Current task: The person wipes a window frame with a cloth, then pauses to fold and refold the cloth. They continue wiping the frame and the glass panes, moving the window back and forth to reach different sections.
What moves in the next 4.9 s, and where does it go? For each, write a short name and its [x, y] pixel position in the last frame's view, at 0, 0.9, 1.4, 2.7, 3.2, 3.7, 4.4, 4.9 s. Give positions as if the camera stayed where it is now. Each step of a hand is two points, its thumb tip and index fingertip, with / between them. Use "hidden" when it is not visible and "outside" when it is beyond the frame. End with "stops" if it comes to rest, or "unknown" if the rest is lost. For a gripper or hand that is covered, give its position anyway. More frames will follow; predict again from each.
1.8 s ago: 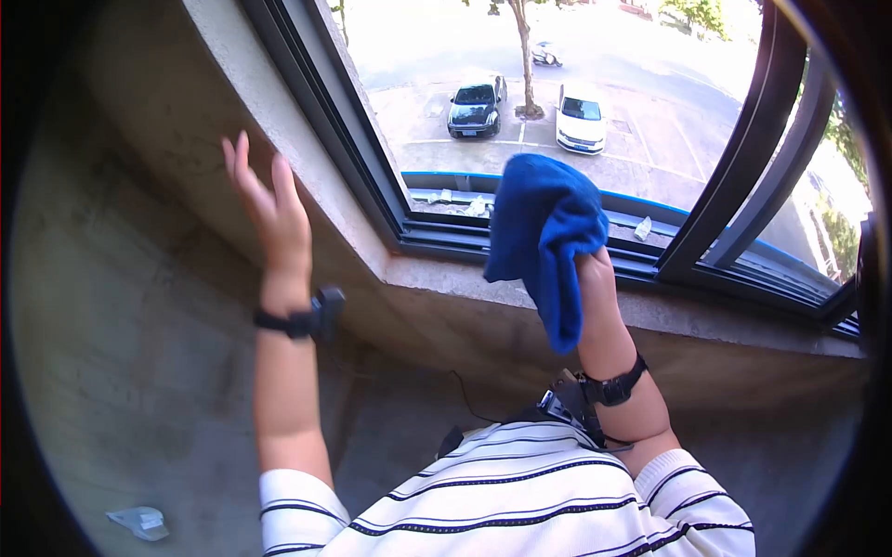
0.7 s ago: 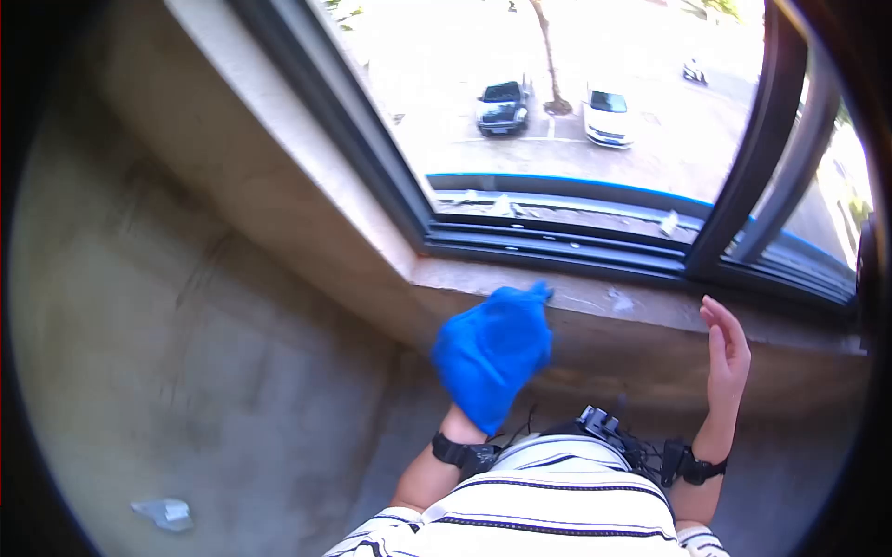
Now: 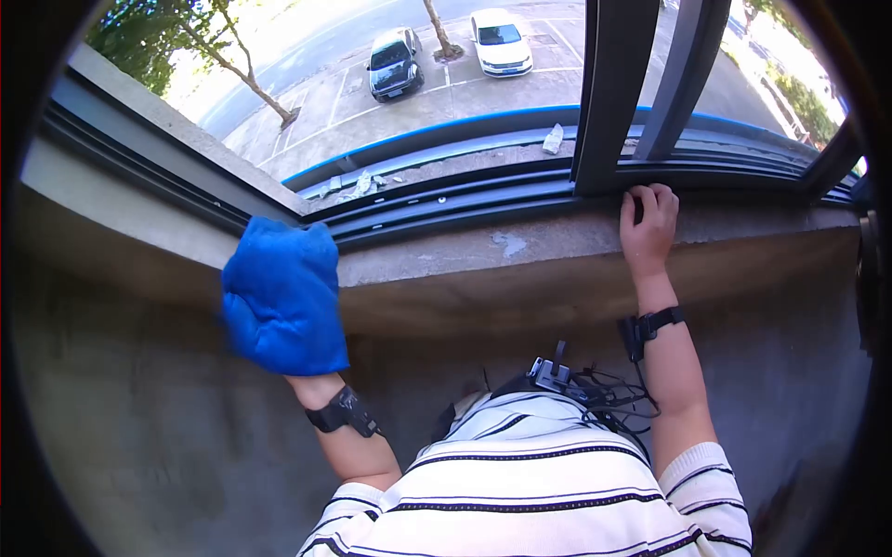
blue cloth: [284, 297] hidden [115, 136] outside outside [618, 133] [548, 152] [462, 192]
dark-framed sliding window pane: [739, 77] [739, 77] [739, 77] [739, 77] [739, 77] [771, 24] [729, 16] outside
right hand: [632, 197]/[639, 195] [640, 215]/[635, 201] [642, 217]/[637, 202] [639, 212]/[634, 196] [626, 221]/[623, 211] [628, 220]/[625, 207] [626, 224]/[627, 224] [625, 223]/[623, 224]

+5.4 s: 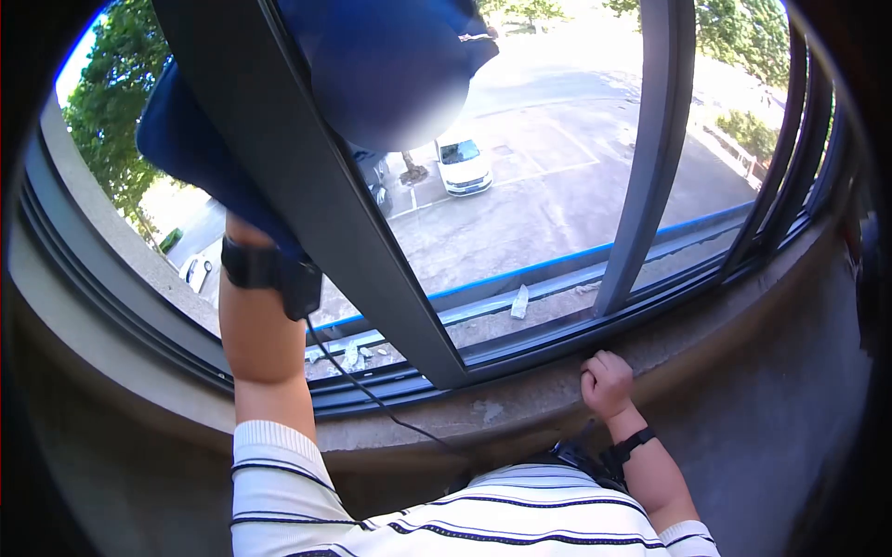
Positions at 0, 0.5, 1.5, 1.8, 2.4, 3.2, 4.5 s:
blue cloth: [341, 84] [491, 313] [139, 181] outside [577, 260] [632, 24] hidden
dark-framed sliding window pane: [564, 139] [564, 139] [564, 139] [564, 139] [576, 109] [558, 139] [491, 90]
left hand: [318, 130]/[309, 102] [518, 327]/[549, 301] [163, 114]/[137, 75] unknown
right hand: [589, 371]/[588, 373] [589, 371]/[590, 372] [588, 373]/[588, 373] [601, 366]/[598, 365] [762, 223]/[760, 215] [698, 242]/[704, 235] [642, 291]/[649, 262]

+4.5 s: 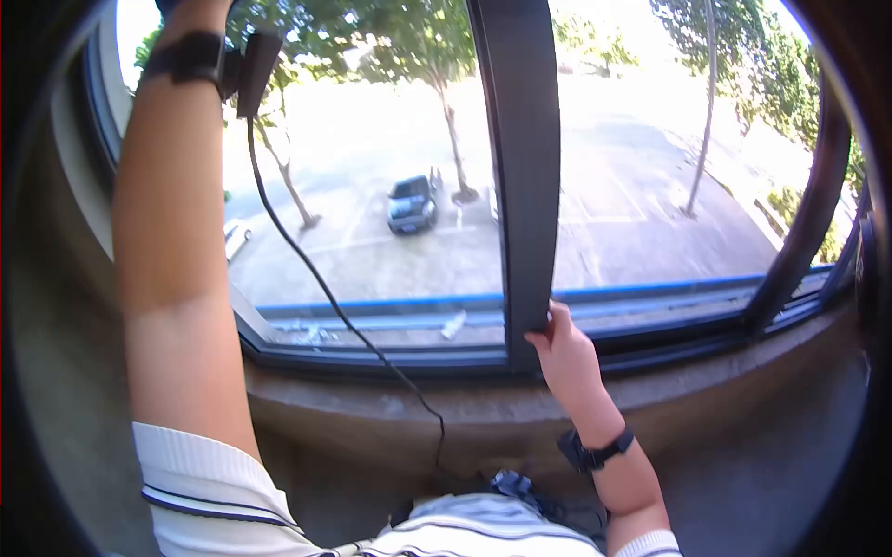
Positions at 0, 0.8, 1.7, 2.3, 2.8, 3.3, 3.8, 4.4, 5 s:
blue cloth: [167, 6] [117, 107] [447, 167] [440, 345] [496, 438] [518, 510] [614, 520] [657, 508] [622, 501]
dark-framed sliding window pane: [341, 153] [354, 234] stops
right hand: [532, 334]/[546, 307] [537, 342]/[548, 316] [539, 345]/[550, 320] [546, 375]/[558, 339] [515, 433]/[500, 413] [521, 497]/[524, 466] [613, 528]/[613, 499] [715, 506]/[721, 473] [646, 511]/[647, 489]

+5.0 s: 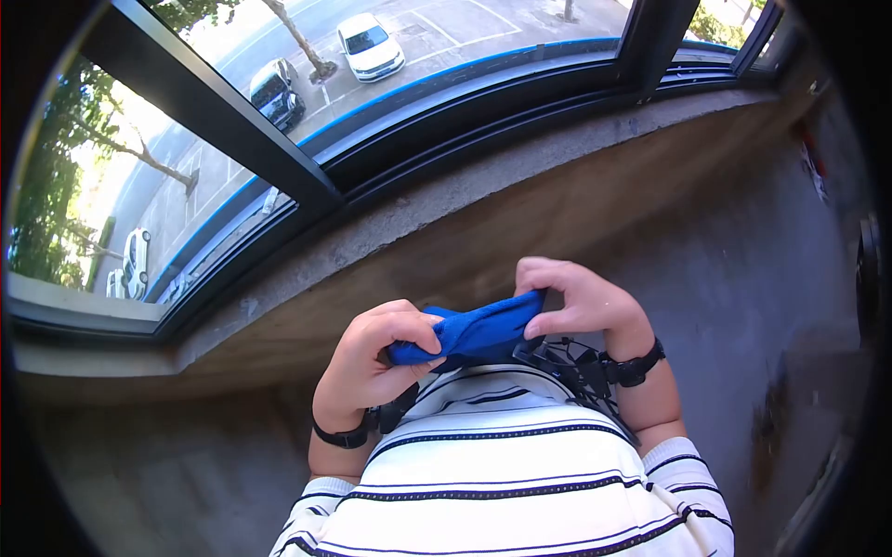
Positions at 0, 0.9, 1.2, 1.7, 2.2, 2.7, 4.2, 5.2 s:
blue cloth: [471, 331] [435, 197] [439, 194] [578, 4] outside [584, 55] outside [514, 170]
left hand: [438, 360]/[435, 346] [381, 258]/[380, 248] [387, 253]/[393, 233] [606, 108]/[517, 13] [572, 94]/outside [393, 71]/[392, 70] [186, 27]/outside [412, 200]/[407, 200]
right hand: [526, 336]/[519, 304] [591, 190]/[585, 182] [589, 181]/[592, 174] outside unknown

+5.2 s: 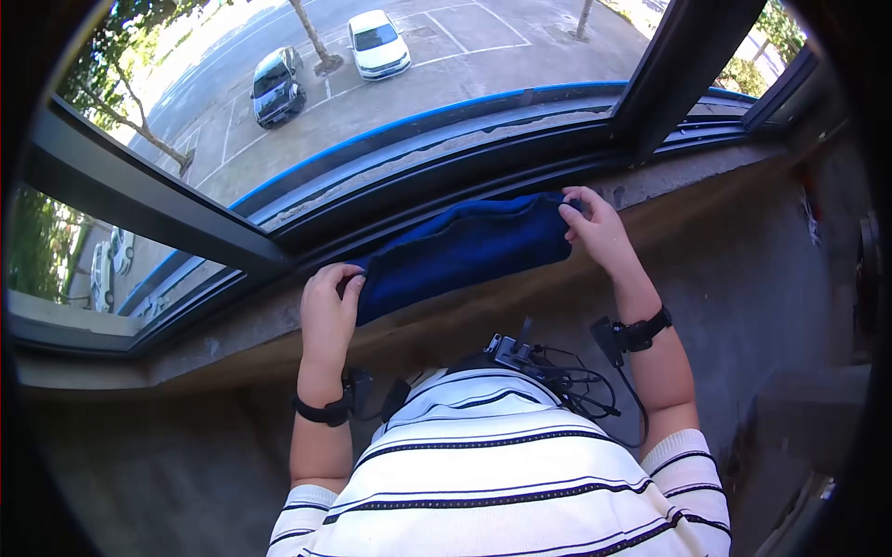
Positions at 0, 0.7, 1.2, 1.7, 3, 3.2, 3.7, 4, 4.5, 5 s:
blue cloth: [467, 251] [450, 254] [449, 263] [465, 247] [498, 241] [493, 239] [488, 222] [425, 250] [486, 235] [452, 211]
left hand: [356, 277]/[353, 274] [331, 321]/[342, 279] [344, 320]/[353, 296] [367, 298]/[372, 290] [458, 311]/[447, 294] [469, 303]/[433, 264] [309, 255]/[309, 211] [278, 233]/[238, 221] [307, 259]/[241, 255] [278, 243]/[236, 218]
right hand: [563, 207]/[564, 200] [579, 246]/[571, 229] [570, 254]/[568, 249] [404, 305]/[407, 281] [460, 326]/[448, 298] [476, 295]/[468, 278] [758, 196]/[724, 148] [689, 149]/[660, 100] [688, 161]/[649, 123] [612, 156]/[629, 130]

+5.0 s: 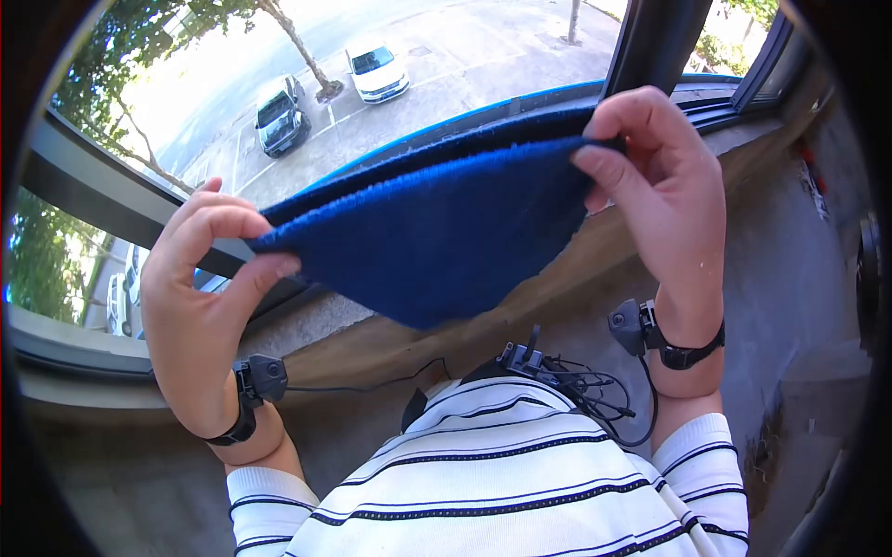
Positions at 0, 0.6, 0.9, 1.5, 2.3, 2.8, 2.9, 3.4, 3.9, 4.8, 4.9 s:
blue cloth: [432, 223] [444, 290] [449, 287] [448, 276] [461, 284] [513, 261] [582, 213] [551, 126] [368, 225] outside outside
left hand: [291, 261]/[255, 241] [358, 354]/[364, 348] [386, 350]/[390, 338] [389, 308]/[393, 294] [389, 259]/[387, 245] [412, 231]/[407, 215] [313, 258]/[305, 248] [303, 272]/[242, 286] unknown
right hand: [576, 157]/[587, 131] [552, 329]/[560, 318] [542, 330]/[546, 317] [531, 274]/[524, 261] [525, 239]/[484, 229] [528, 261]/[511, 238] [616, 205]/[595, 183] [495, 157]/[520, 122] [359, 243]/[331, 234] unknown

